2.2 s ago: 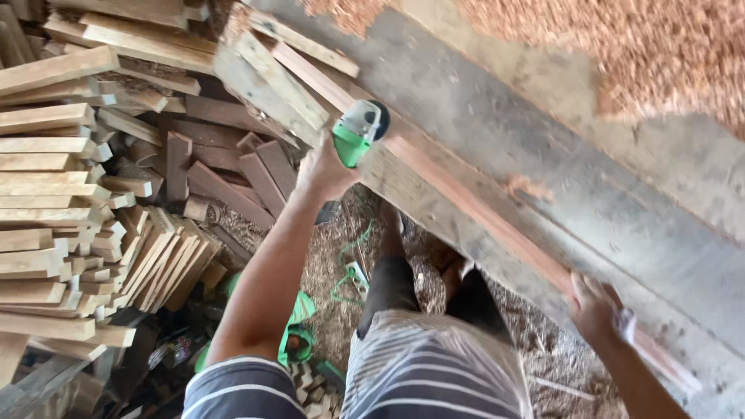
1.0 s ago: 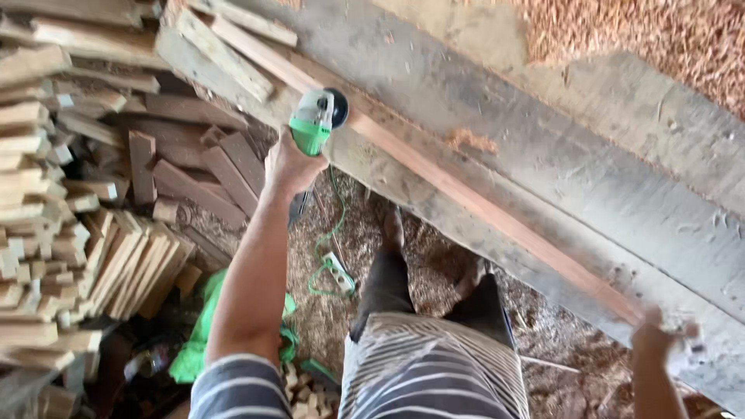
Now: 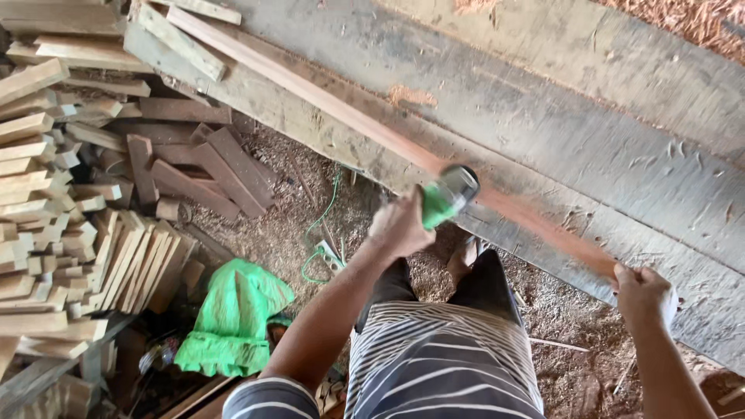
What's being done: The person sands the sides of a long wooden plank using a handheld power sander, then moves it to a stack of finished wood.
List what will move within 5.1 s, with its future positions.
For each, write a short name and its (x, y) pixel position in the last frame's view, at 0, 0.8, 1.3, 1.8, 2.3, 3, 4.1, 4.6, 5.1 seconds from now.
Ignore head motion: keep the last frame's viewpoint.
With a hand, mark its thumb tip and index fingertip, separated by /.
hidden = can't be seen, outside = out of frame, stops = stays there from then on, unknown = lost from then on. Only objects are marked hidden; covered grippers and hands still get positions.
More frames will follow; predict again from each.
green handheld power sander: (435, 205) (428, 194) (462, 212) (393, 178) (509, 248) (515, 258) (534, 287) (533, 268) (624, 318)
long reddish wooden plank: (417, 157) (431, 158) (417, 151) (419, 158) (435, 174) (466, 183) (460, 194) stops
left hand: (414, 222)/(412, 192) (432, 222)/(408, 184) (459, 242)/(429, 192) (407, 208)/(377, 175) (510, 274)/(487, 240) (523, 291)/(496, 257) (554, 326)/(512, 288) (547, 298)/(515, 267) (616, 341)/(597, 305)
right hand: (620, 269)/(620, 279) (618, 270)/(620, 275) (618, 270)/(620, 274) (616, 264)/(621, 265) (616, 260)/(620, 261) (612, 260)/(619, 261) (615, 171)/(614, 165) (482, 205)/(438, 182) (480, 204)/(434, 178)

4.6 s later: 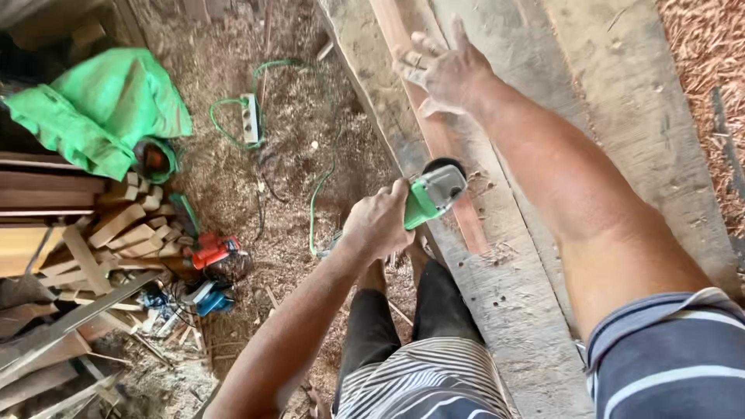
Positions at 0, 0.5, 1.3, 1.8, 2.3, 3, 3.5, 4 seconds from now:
green handheld power sander: (418, 204) (457, 287) (432, 250) (442, 270) (455, 270) (438, 248) (314, 280) (229, 312)
long reddish wooden plank: (402, 56) (402, 56) (402, 56) (402, 56) (402, 56) (402, 56) (377, 2) (326, 93)
left hand: (410, 235)/(404, 193) (438, 301)/(445, 267) (415, 270)/(417, 234) (437, 295)/(429, 253) (434, 292)/(442, 249) (406, 264)/(420, 233) (322, 311)/(300, 277) (259, 330)/(228, 318)
right hand: (417, 123)/(394, 71) (416, 122)/(393, 65) (417, 114)/(391, 63) (417, 118)/(394, 67) (417, 114)/(391, 66) (417, 122)/(391, 68) (490, 223)/(491, 218) (430, 284)/(445, 251)

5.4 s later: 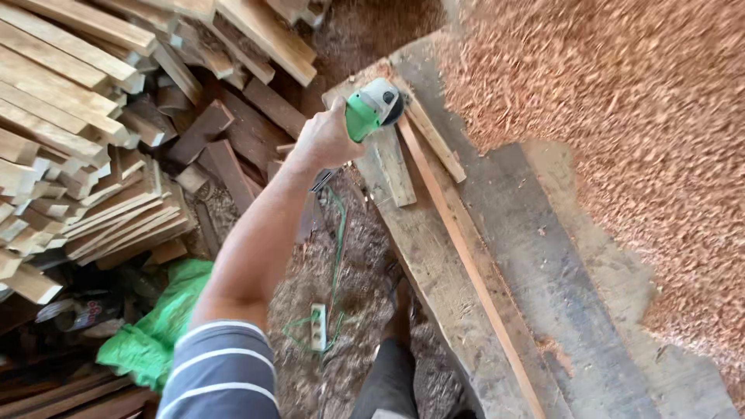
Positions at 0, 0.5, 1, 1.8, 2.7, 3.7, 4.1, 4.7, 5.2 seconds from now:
green handheld power sander: (360, 119) (402, 206) (382, 155) (465, 340) (476, 366) (494, 411) outside outside outside
long reddish wooden plank: hidden hidden (465, 269) (458, 265) (475, 307) (490, 343) (493, 351) (520, 405) (529, 415)
left hand: (363, 148)/(346, 110) (393, 235)/(395, 198) (374, 184)/(371, 138) (457, 378)/(452, 323) (469, 396)/(466, 352) outside/(483, 375) outside/(496, 413) outside outside

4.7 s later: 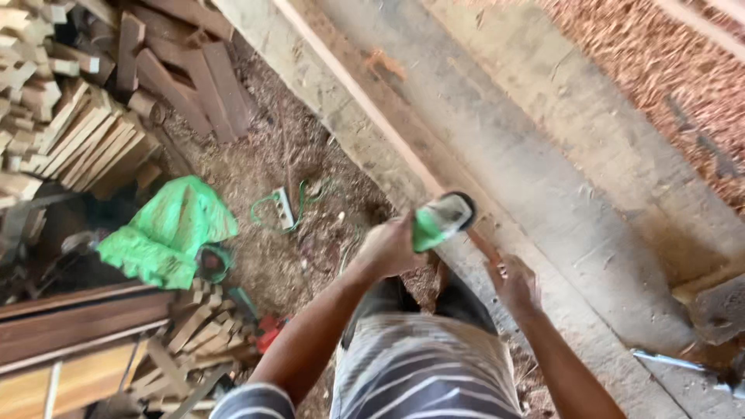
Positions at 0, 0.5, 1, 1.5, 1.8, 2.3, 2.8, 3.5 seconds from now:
green handheld power sander: (427, 228) (396, 189) (408, 223) (438, 249) (466, 289) (430, 228) (455, 295) (269, 242)
long reddish wooden plank: (367, 105) (384, 117) (376, 110) (377, 119) (379, 127) (379, 128) (348, 106) (348, 106)
left hand: (428, 261)/(418, 213) (399, 224)/(383, 181) (404, 250)/(390, 215) (435, 276)/(422, 241) (485, 315)/(454, 279) (425, 257)/(409, 219) (460, 322)/(441, 297) (285, 285)/(303, 249)
right hand: (489, 266)/(497, 262) (486, 259)/(498, 257) (435, 117)/(463, 117) (386, 138)/(400, 133) (386, 141)/(401, 138) (388, 141)/(403, 138) (416, 129)/(408, 123) (350, 310)/(345, 312)

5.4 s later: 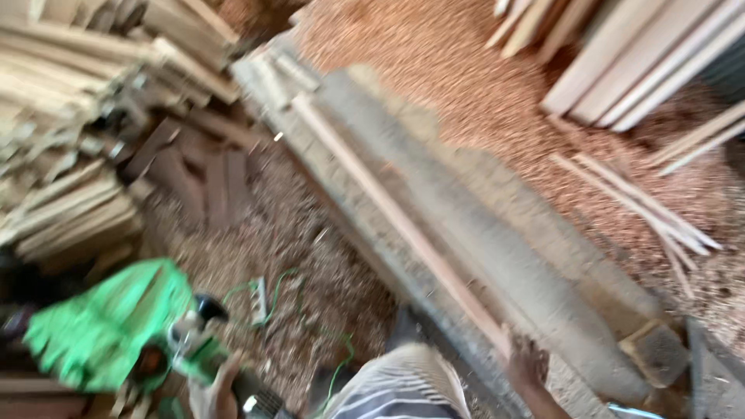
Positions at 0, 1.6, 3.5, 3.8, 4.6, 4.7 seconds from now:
green handheld power sander: (207, 358) hidden hidden hidden (277, 175) (276, 193)
long reddish wooden plank: (405, 227) outside hidden hidden hidden hidden
right hand: (494, 352)/(504, 322) outside outside outside outside outside

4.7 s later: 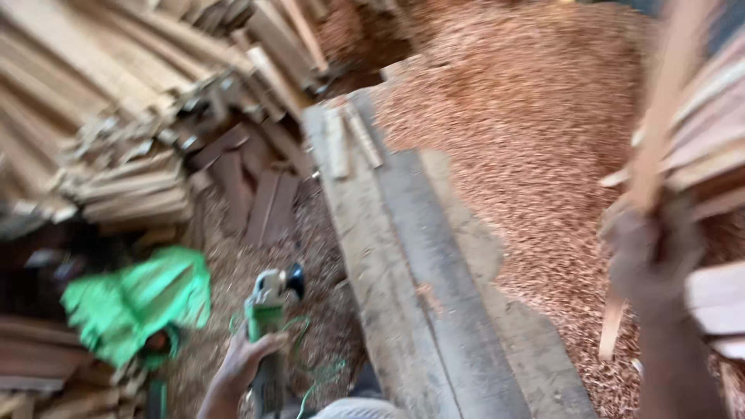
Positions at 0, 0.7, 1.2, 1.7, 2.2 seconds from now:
green handheld power sander: (267, 329) outside outside outside outside
reddish wooden plank: (654, 145) (410, 344) (404, 396) outside outside
left hand: (282, 336)/(274, 321) outside outside outside outside
right hand: (630, 212)/(627, 214) outside outside outside outside

